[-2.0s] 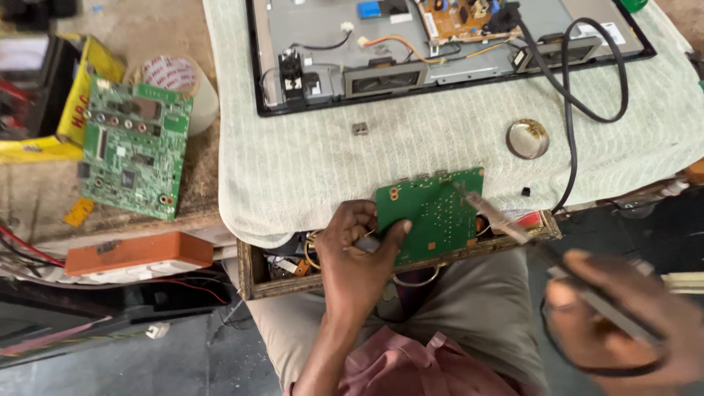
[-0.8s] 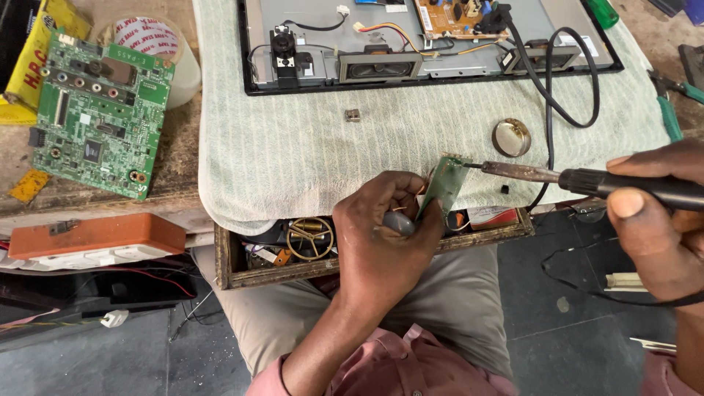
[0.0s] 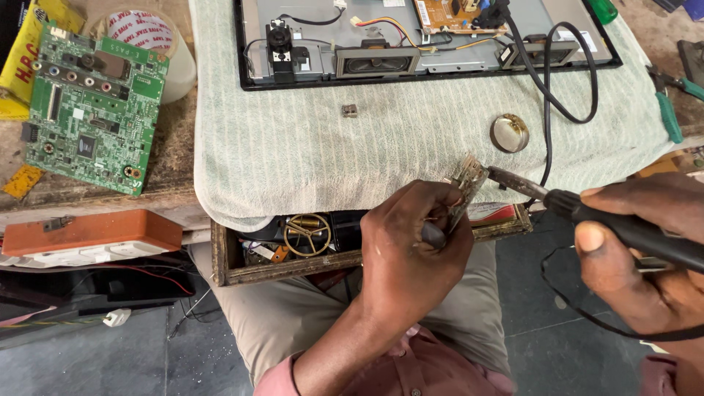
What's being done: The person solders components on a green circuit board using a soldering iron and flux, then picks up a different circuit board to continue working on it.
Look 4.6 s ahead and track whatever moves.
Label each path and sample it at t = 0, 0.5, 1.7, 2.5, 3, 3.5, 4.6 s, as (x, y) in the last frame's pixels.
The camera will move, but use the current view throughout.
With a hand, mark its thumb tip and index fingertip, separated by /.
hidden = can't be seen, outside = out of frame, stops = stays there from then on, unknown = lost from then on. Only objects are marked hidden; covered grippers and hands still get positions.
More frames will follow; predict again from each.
soldering iron: (583, 213) (575, 218) (475, 271) (476, 265) (487, 275) (461, 281) (430, 277)
green circuit board with copper pads: (465, 189) (466, 190) (407, 192) (422, 174) (410, 178) (420, 180) (425, 186)
left hand: (461, 214)/(456, 198) (464, 215)/(457, 196) (421, 238)/(418, 253) (408, 222)/(391, 213) (403, 228)/(386, 256) (338, 177)/(334, 173) (373, 173)/(362, 183)
right hand: (581, 229)/(603, 202) (565, 229)/(587, 202) (489, 314)/(494, 286) (495, 306)/(481, 287) (492, 313)/(500, 289) (471, 311)/(482, 291) (438, 301)/(447, 291)

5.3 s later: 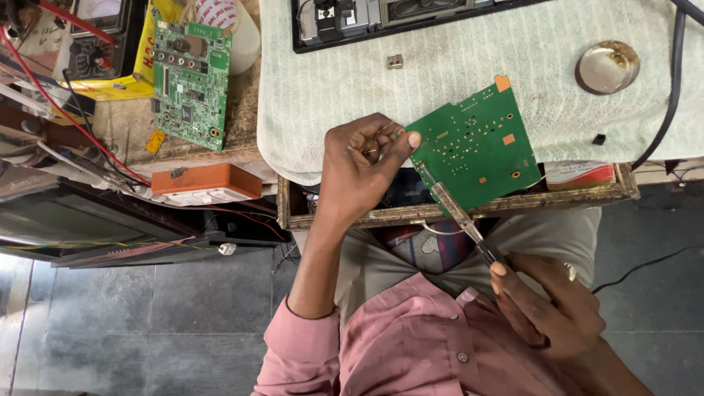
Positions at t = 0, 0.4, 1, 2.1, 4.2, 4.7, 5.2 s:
soldering iron: (486, 250) (488, 261) (491, 257) (482, 264) hidden hidden hidden
right hand: (499, 277)/(502, 264) (501, 290)/(503, 277) (502, 284)/(506, 273) (490, 290)/(498, 276) unknown

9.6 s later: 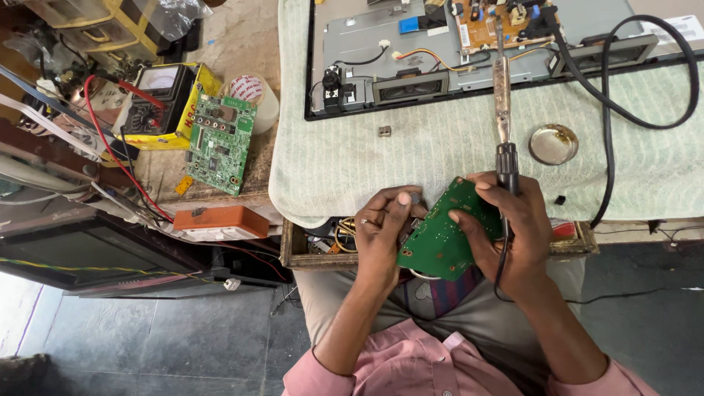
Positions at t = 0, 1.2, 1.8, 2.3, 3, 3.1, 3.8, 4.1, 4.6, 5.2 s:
soldering iron: (506, 152) hidden hidden (558, 150) (540, 156) (537, 158) (514, 242) (497, 256) (519, 223) (516, 211)
green circuit board with copper pads: (449, 231) (463, 214) (454, 214) (450, 221) (437, 212) (436, 213) (442, 207) stops
small metal connector: hidden (256, 186) (257, 178) (257, 171) stops
thin solder wire: hidden hidden hidden hidden hidden hidden hidden hidden (452, 270) (475, 251)
left hand: (406, 197)/(418, 191) (251, 196)/(244, 184) (249, 177)/(247, 158) (374, 228)/(371, 228) (384, 192)/(382, 194) (382, 193)/(379, 195) (458, 272)/(465, 250) (463, 265)/(465, 250) (483, 265)/(481, 253) (465, 252)/(461, 251)
right hand: (453, 213)/(481, 185) (475, 196)/(488, 177) (466, 196)/(484, 176) (475, 191)/(517, 175) (477, 191)/(507, 172) (477, 193)/(507, 174) (468, 281)/(499, 269) (464, 296)/(492, 285) (494, 261)/(509, 255) (489, 254)/(503, 242)

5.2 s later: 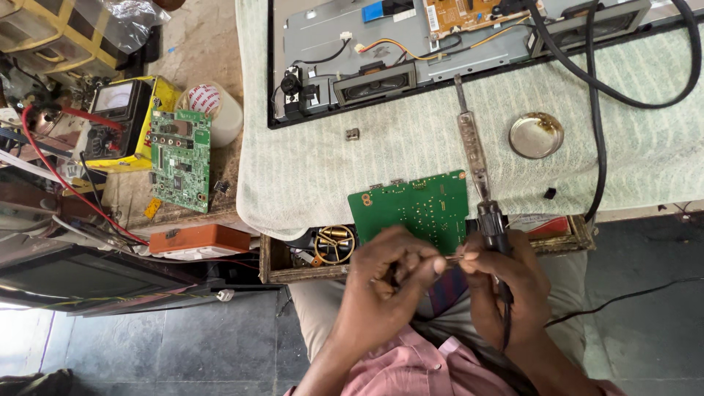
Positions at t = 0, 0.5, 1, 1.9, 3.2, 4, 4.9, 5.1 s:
soldering iron: (491, 211) (523, 240) (524, 261) (518, 251) (531, 229) (524, 240) stops
thin solder wire: (449, 259) (414, 203) (414, 192) (409, 195) (407, 203) stops
left hand: (438, 261)/(434, 259) (404, 209)/(403, 203) (409, 197)/(404, 195) (410, 192)/(405, 194) (415, 196)/(410, 190) stops
right hand: (465, 260)/(477, 249) (554, 281)/(558, 257) (548, 301)/(560, 273) (543, 285)/(555, 260) (564, 255)/(562, 241) (548, 265)/(561, 251) stops

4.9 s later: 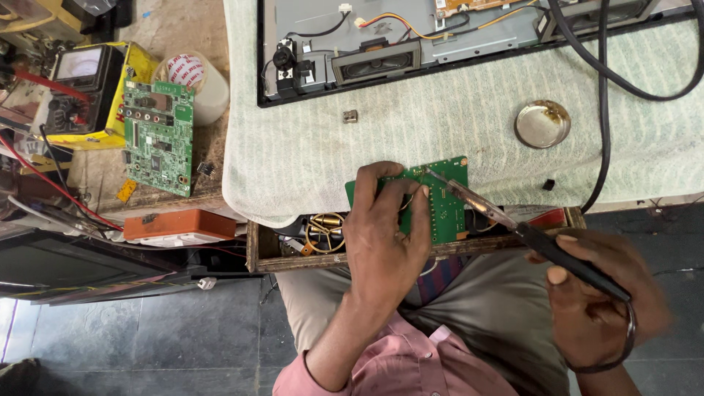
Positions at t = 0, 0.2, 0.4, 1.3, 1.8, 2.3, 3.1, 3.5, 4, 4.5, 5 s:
soldering iron: (528, 233) (529, 232) (527, 230) (522, 238) (525, 242) (523, 244) (517, 245) (519, 249) (519, 246) (524, 249) (524, 248)
left hand: (419, 190)/(413, 185) (419, 191)/(412, 184) (418, 191)/(410, 183) (414, 194)/(407, 186) (414, 196)/(409, 187) (413, 199)/(404, 187) (403, 201)/(397, 194) stops
right hand: (552, 259)/(562, 244) (551, 257)/(561, 243) (550, 252)/(560, 240) (554, 270)/(557, 248) (555, 274)/(562, 250) (553, 272)/(559, 250) (542, 276)/(550, 258) (546, 280)/(553, 258) (546, 276)/(553, 256) (549, 279)/(554, 259) (555, 278)/(560, 254)

